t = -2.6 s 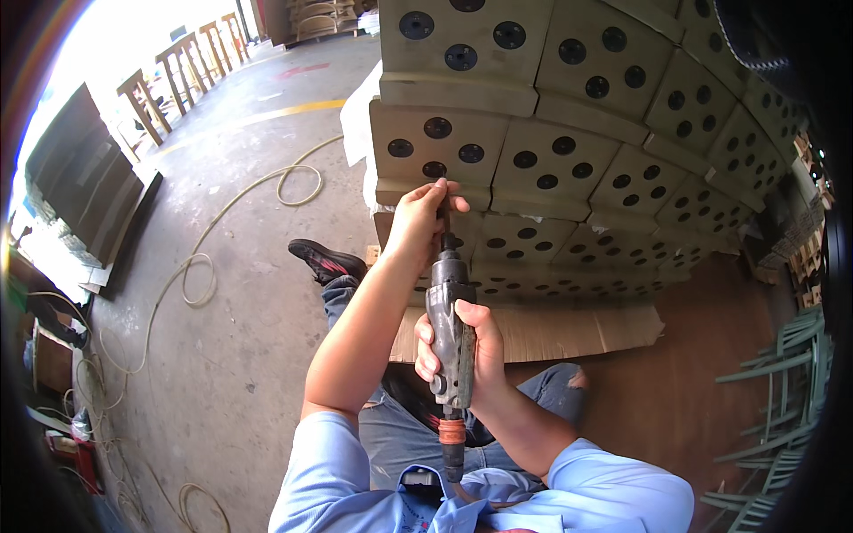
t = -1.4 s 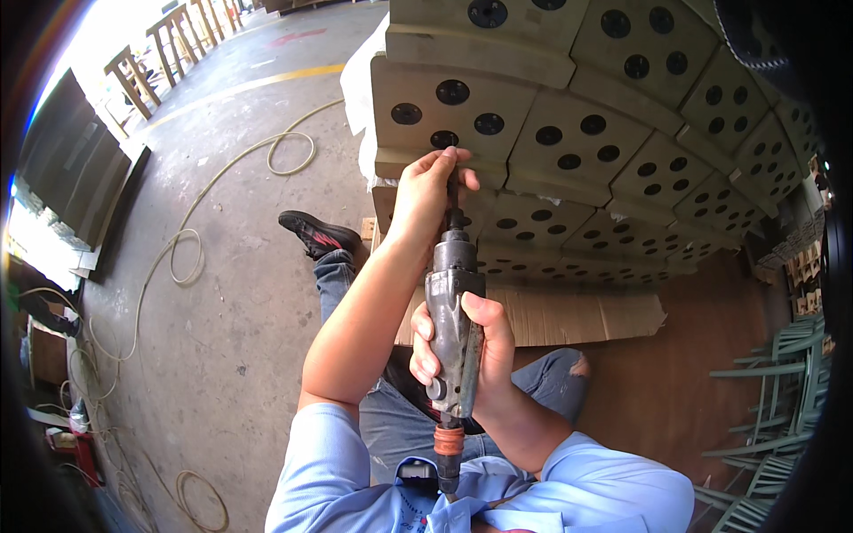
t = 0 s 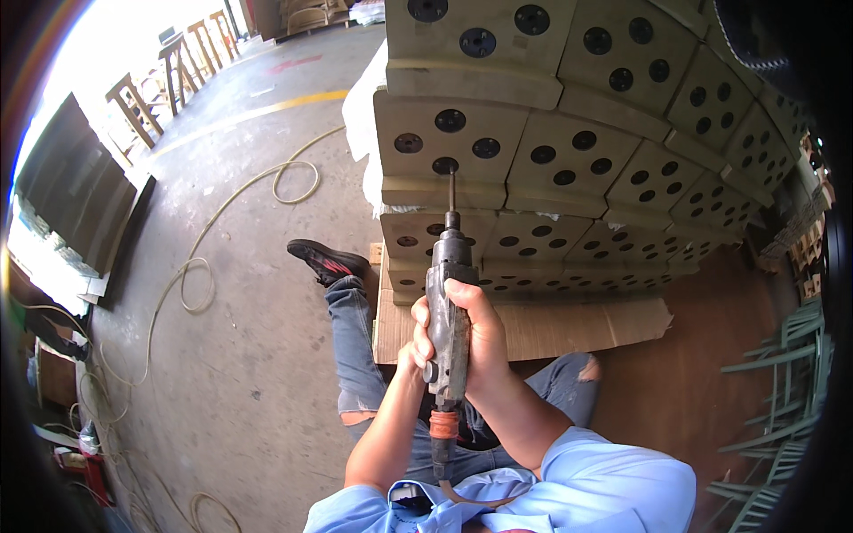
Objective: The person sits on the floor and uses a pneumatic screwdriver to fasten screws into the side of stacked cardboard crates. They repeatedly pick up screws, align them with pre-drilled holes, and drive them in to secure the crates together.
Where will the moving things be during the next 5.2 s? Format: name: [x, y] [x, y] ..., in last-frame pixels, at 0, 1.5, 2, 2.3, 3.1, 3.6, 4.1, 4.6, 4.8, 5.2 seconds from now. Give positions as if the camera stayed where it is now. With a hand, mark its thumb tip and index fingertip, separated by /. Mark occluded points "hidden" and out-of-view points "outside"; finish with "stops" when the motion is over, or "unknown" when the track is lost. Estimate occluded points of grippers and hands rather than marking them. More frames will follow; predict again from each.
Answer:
gray pneumatic screwdriver: [449, 317] [487, 389] [494, 399] [494, 395] [483, 353] [453, 338] [440, 334] [432, 321] [431, 319] [429, 313]
small black screw: hidden [418, 263] [420, 277] [422, 275] [435, 205] [438, 179] [443, 174] [440, 172] hidden hidden
left hand: [426, 321]/[433, 319] [406, 264]/[417, 257] [417, 264]/[418, 277] [421, 259]/[420, 276] [433, 192]/[438, 210] [435, 176]/[446, 192] [407, 204]/[415, 199] [387, 238]/[384, 229] [383, 244]/[382, 241] [383, 252]/[384, 257]
right hand: [456, 283]/[429, 292] [482, 399]/[469, 370] [490, 420]/[476, 386] [492, 419]/[474, 384] [492, 338]/[460, 352] [461, 312]/[435, 329] [443, 309]/[424, 316] [436, 292]/[414, 308] [433, 288]/[414, 304] [428, 285]/[414, 282]

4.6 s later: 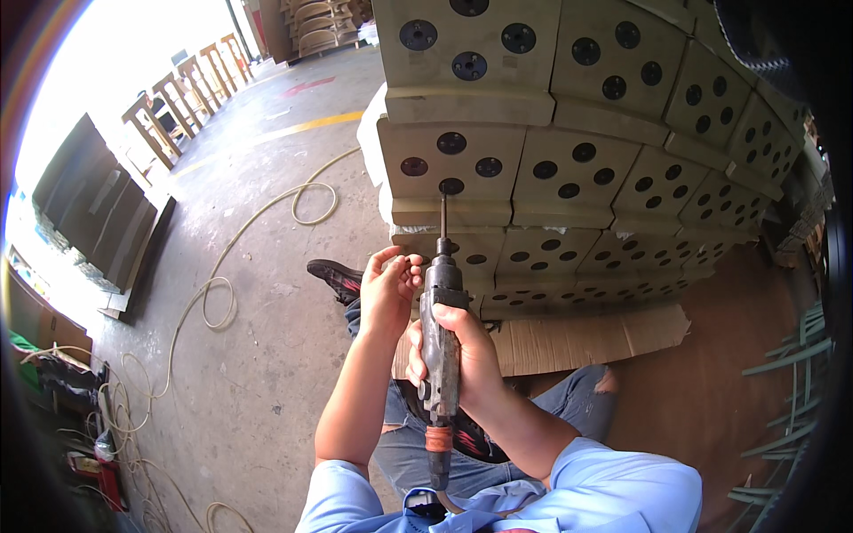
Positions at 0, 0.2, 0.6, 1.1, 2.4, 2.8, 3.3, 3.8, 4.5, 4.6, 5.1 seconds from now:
gray pneumatic screwdriver: [441, 336] [440, 334] [439, 328] [439, 324] [474, 355] [447, 337] [429, 334] [419, 316] [450, 347] [496, 396] [544, 422]
small black screw: hidden hidden hidden hidden [420, 209] [427, 177] [423, 174] hidden hidden hidden hidden
left hand: [400, 257]/[397, 249] [396, 263]/[396, 260] [397, 271]/[398, 275] [395, 271]/[400, 269] [414, 193]/[425, 201] [422, 176]/[437, 187] [399, 244]/[417, 231] [429, 327]/[424, 322] [470, 344]/[466, 338] [470, 335]/[467, 328] [492, 332]/[469, 323]
right hand: [444, 308]/[424, 324] [441, 304]/[424, 320] [436, 302]/[424, 299] [437, 298]/[423, 293] [483, 346]/[454, 344] [462, 314]/[425, 324] [434, 308]/[406, 330] [426, 282]/[396, 320] [457, 342]/[436, 335] [491, 410]/[480, 379] [531, 419]/[539, 412]

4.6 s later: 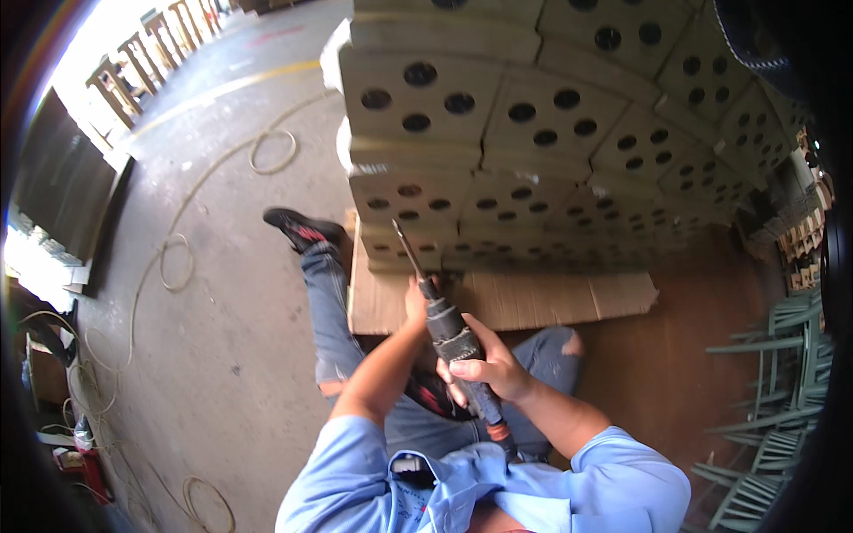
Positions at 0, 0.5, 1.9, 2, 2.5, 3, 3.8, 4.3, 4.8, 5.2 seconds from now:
gray pneumatic screwdriver: [460, 354] [508, 381] [509, 383] [508, 383] [483, 380] [470, 388] [467, 383] [423, 302] [379, 294] [372, 295]
small black screw: hidden hidden [395, 260] [396, 260] [407, 276] [389, 291] [386, 269] [376, 117] [371, 109] [372, 110]
left hand: [431, 287]/[427, 280] [453, 285]/[429, 274] [390, 263]/[397, 266] [390, 263]/[398, 267] [397, 281]/[404, 277] [380, 289]/[382, 292] [382, 249]/[388, 265] [368, 125]/[392, 127] [364, 113]/[385, 116] [364, 112]/[386, 118]
right hand: [454, 370]/[442, 335] [494, 377]/[502, 370] [497, 378]/[503, 371] [497, 378]/[503, 371] [475, 393]/[471, 361] [462, 407]/[456, 372] [462, 401]/[448, 368] [435, 262]/[390, 281] [383, 262]/[359, 279] [376, 259]/[349, 271]

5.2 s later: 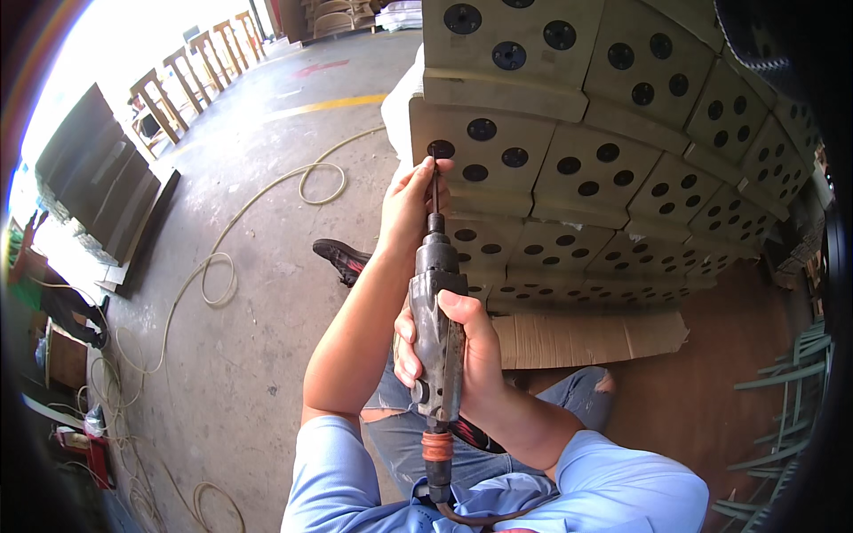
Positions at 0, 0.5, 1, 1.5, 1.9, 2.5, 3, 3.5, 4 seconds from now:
gray pneumatic screwdriver: [439, 328] [418, 318] [410, 307] [430, 299] [432, 295] [472, 331] [522, 352] [512, 320] [493, 321]
small black screw: hidden hidden hidden hidden hidden hidden [445, 182] [474, 145] [498, 140]
left hand: [427, 161]/[447, 167] [343, 212]/[369, 211] [349, 242]/[367, 248] [380, 256]/[394, 250] [385, 263]/[398, 249] [380, 221]/[387, 214] [438, 172]/[447, 186] [471, 138]/[482, 159] [452, 155]/[468, 165]
right hand: [445, 297]/[418, 306] [419, 283]/[403, 290] [409, 271]/[391, 277] [431, 261]/[412, 272] [429, 257]/[411, 274] [468, 320]/[453, 309] [523, 351]/[492, 329] [531, 285]/[490, 312] [510, 269]/[464, 308]

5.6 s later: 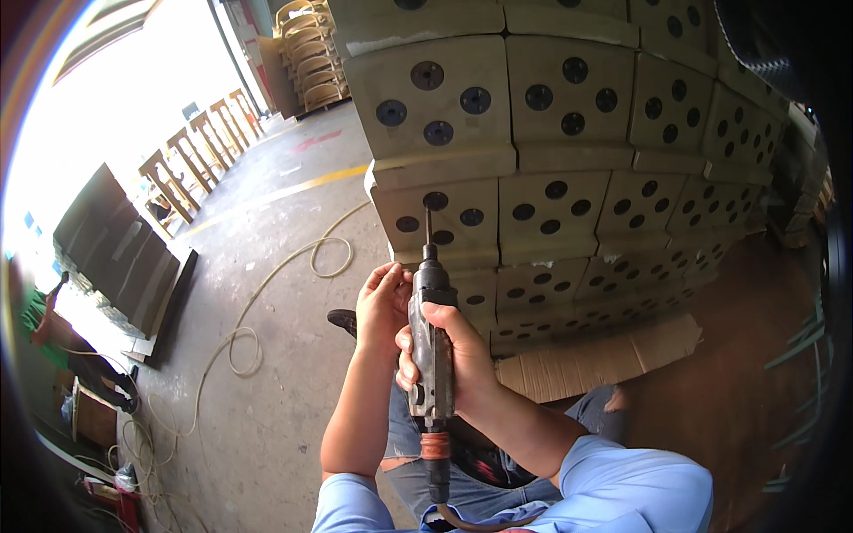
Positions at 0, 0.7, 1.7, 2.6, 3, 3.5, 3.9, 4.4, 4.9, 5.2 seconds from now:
gray pneumatic screwdriver: [432, 341] [431, 332] [479, 372] [485, 361] [474, 356] [463, 348] [453, 341] [449, 339] [449, 335] [451, 333]
small black screw: hidden hidden [409, 223] [438, 208] [440, 204] [445, 198] [442, 197] hidden hidden hidden
left hand: [394, 266]/[395, 265] [396, 259]/[402, 264] [398, 216]/[417, 226] [430, 208]/[450, 210] [434, 204]/[453, 203] [423, 242]/[430, 226] [411, 249]/[409, 237] [405, 249]/[402, 249] [399, 263]/[403, 260] [401, 264]/[406, 255]
right hand: [432, 303]/[407, 313] [425, 294]/[413, 298] [476, 360]/[460, 364] [495, 328]/[464, 356] [484, 316]/[457, 341] [468, 301]/[439, 334] [451, 304]/[433, 324] [446, 302]/[428, 315] [454, 291]/[422, 306] [450, 290]/[420, 301]

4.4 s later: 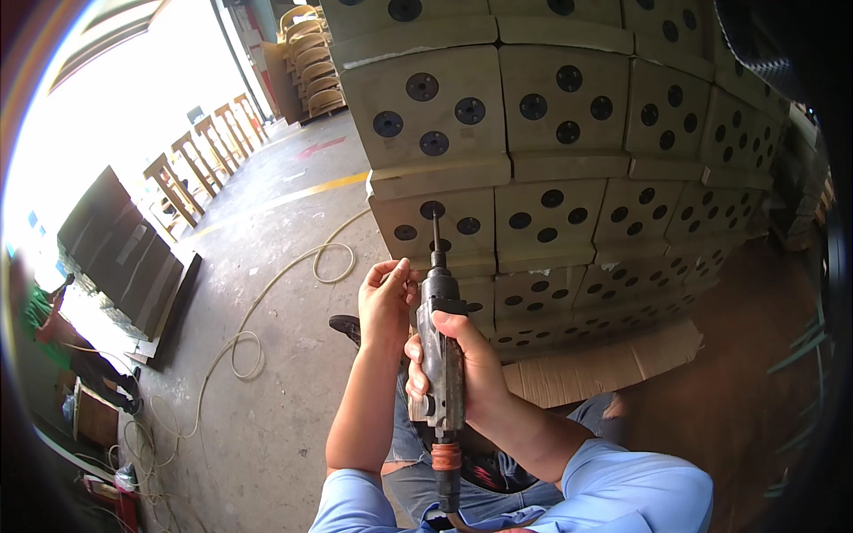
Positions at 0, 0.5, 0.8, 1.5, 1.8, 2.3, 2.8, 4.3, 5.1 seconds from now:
gray pneumatic screwdriver: [443, 352] [443, 348] [445, 345] [443, 341] [442, 341] [442, 342] [493, 388] [505, 374] [500, 370]
small black screw: hidden hidden hidden [409, 284] [403, 283] [398, 286] [414, 286] [473, 233] [477, 232]
left hand: [403, 263]/[400, 262] [398, 276]/[401, 272] [400, 276]/[404, 268] [386, 277]/[398, 280] [385, 279]/[396, 281] [381, 285]/[390, 284] [398, 286]/[405, 283] [469, 230]/[484, 243] [463, 278]/[483, 279]
right hand: [440, 316]/[423, 328] [448, 306]/[417, 319] [443, 304]/[415, 315] [442, 298]/[417, 314] [442, 296]/[418, 316] [443, 296]/[418, 317] [493, 381]/[475, 377] [517, 344]/[484, 364] [504, 335]/[478, 358]

